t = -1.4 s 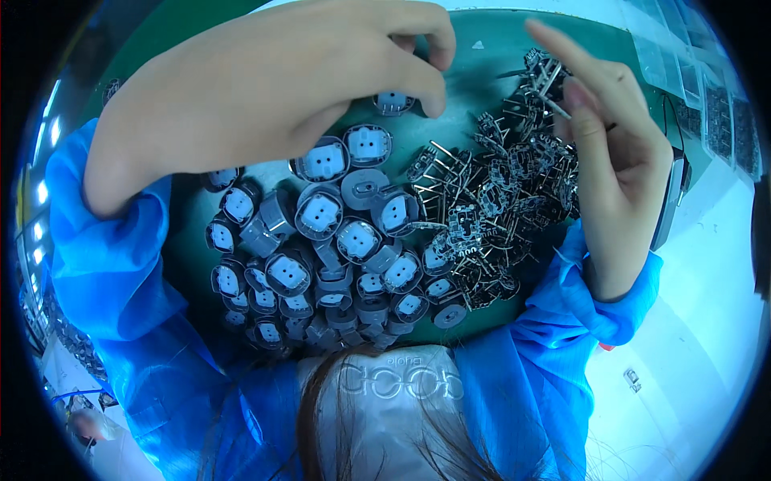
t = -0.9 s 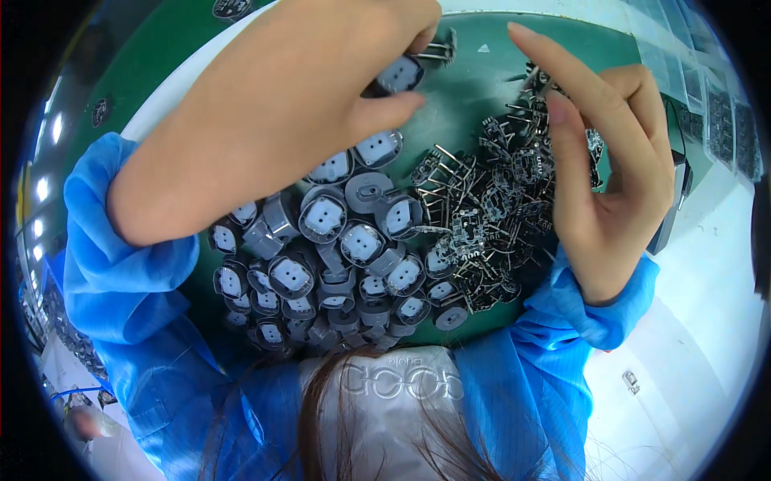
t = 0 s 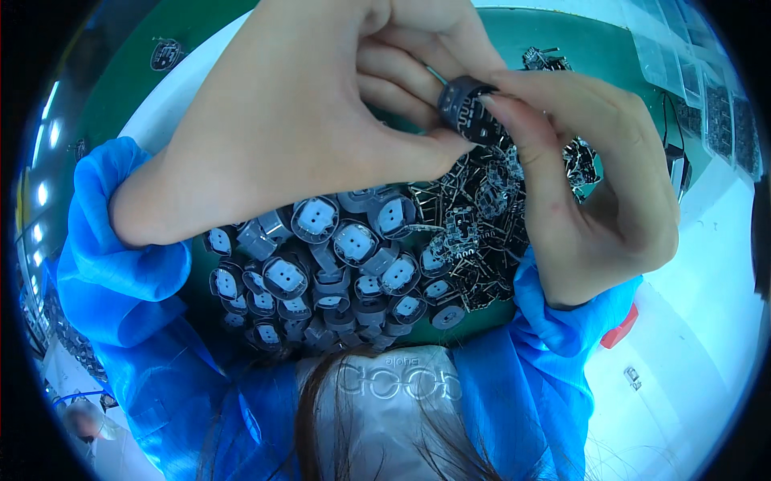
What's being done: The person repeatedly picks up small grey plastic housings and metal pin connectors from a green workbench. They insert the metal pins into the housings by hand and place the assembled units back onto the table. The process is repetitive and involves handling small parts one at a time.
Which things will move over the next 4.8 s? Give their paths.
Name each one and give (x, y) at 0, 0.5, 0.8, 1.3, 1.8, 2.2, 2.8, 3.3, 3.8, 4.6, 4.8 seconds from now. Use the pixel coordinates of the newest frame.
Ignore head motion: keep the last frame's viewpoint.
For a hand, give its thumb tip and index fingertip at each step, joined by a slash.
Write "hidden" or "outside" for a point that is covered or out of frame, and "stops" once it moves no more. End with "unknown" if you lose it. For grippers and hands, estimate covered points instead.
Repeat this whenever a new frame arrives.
grey plastic housing: (465, 106) (449, 96) (462, 84) hidden hidden hidden hidden hidden hidden hidden hidden
grey plastic housing: (366, 144) (366, 144) (366, 144) (366, 144) (372, 131) (376, 93) (434, 96) (463, 102) (463, 128) (463, 95) (439, 80)
metal pin connector: hidden hidden hidden hidden (493, 71) (492, 109) (453, 103) (472, 109) (472, 134) (467, 97) (463, 106)
left hand: (435, 138)/(472, 80) (422, 146)/(454, 75) (392, 140)/(417, 74) (333, 132)/(344, 73) (386, 155)/(389, 107) (355, 37)/(376, 19) (441, 130)/(464, 70) (419, 146)/(445, 93) (412, 153)/(436, 95) (444, 142)/(471, 73) (462, 127)/(488, 64)
right hand: (508, 100)/(503, 73) (484, 97)/(503, 23) (495, 110)/(492, 20) (464, 70)/(444, 43) (486, 85)/(479, 44) (489, 92)/(491, 58) (478, 96)/(489, 62) (496, 91)/(513, 66) (491, 117)/(499, 94) (473, 84)/(491, 21) (451, 100)/(442, 49)

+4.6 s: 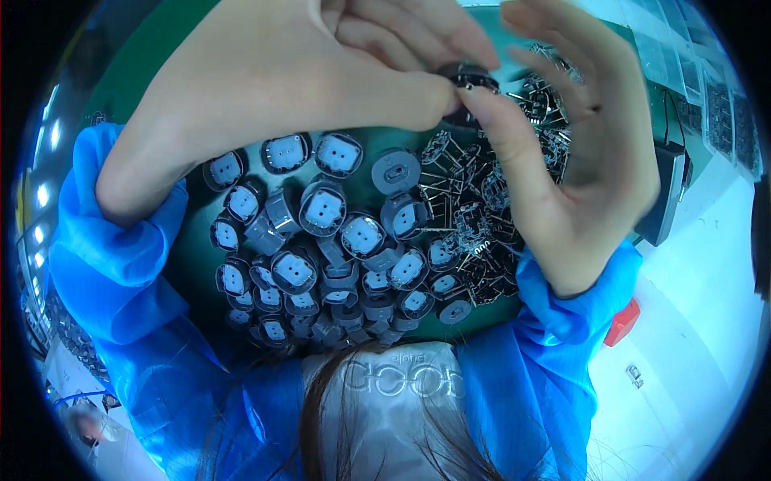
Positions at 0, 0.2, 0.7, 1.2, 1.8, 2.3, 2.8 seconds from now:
grey plastic housing: (467, 91) (443, 77) (487, 80) (507, 159) (483, 136) (467, 122) (466, 121)
metal pin connector: (471, 94) (468, 102) (516, 87) (554, 162) (505, 129) (479, 122) (479, 121)
left hand: (450, 138)/(473, 70) (468, 123)/(491, 61) (442, 114)/(492, 48) (453, 153)/(491, 91) (434, 149)/(473, 88) (413, 154)/(455, 93) (404, 132)/(455, 90)
right hand: (477, 81)/(494, 20) (454, 96)/(444, 47) (504, 83)/(484, 38) (540, 176)/(445, 117) (504, 144)/(459, 77) (511, 142)/(461, 66) (491, 151)/(463, 59)

